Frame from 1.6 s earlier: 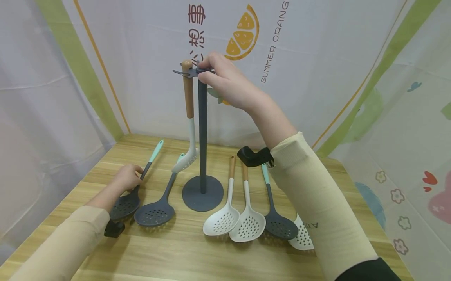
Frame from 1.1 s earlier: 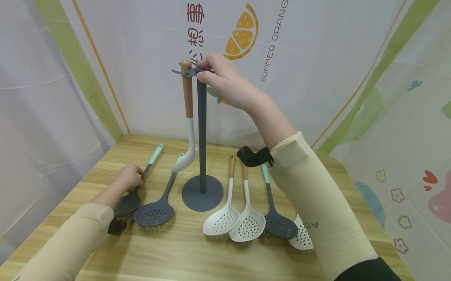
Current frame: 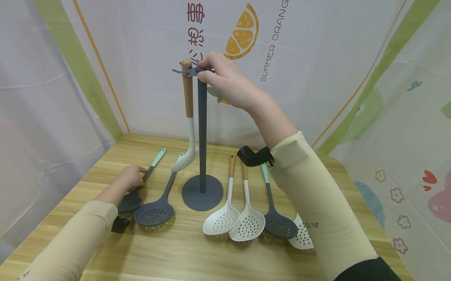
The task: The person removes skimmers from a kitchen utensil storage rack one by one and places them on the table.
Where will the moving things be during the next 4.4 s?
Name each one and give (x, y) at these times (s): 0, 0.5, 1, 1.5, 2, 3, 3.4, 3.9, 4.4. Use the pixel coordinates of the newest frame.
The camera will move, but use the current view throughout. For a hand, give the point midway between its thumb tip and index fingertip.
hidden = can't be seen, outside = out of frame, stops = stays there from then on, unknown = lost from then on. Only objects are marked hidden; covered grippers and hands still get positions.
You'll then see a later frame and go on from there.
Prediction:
gray skimmer with mint handle: (142, 181) (142, 182) (138, 189) stops
white skimmer with wooden handle: (190, 121) (190, 121) (190, 121) (190, 121) (190, 121) (190, 121) (190, 126) (188, 127) (179, 123)
left hand: (139, 179) (139, 179) (142, 174) (153, 156) (166, 139) (183, 138) (187, 139) (187, 140) (180, 137)

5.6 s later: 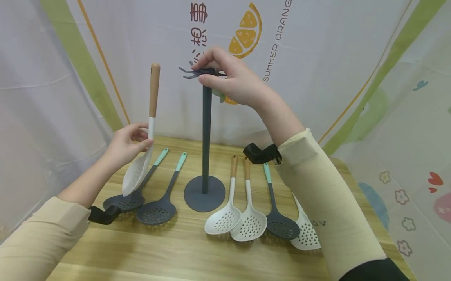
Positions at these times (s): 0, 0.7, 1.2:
white skimmer with wooden handle: (151, 131) (133, 135) (125, 137)
left hand: (147, 134) (130, 136) (122, 137)
right hand: (195, 73) (208, 69) (206, 75)

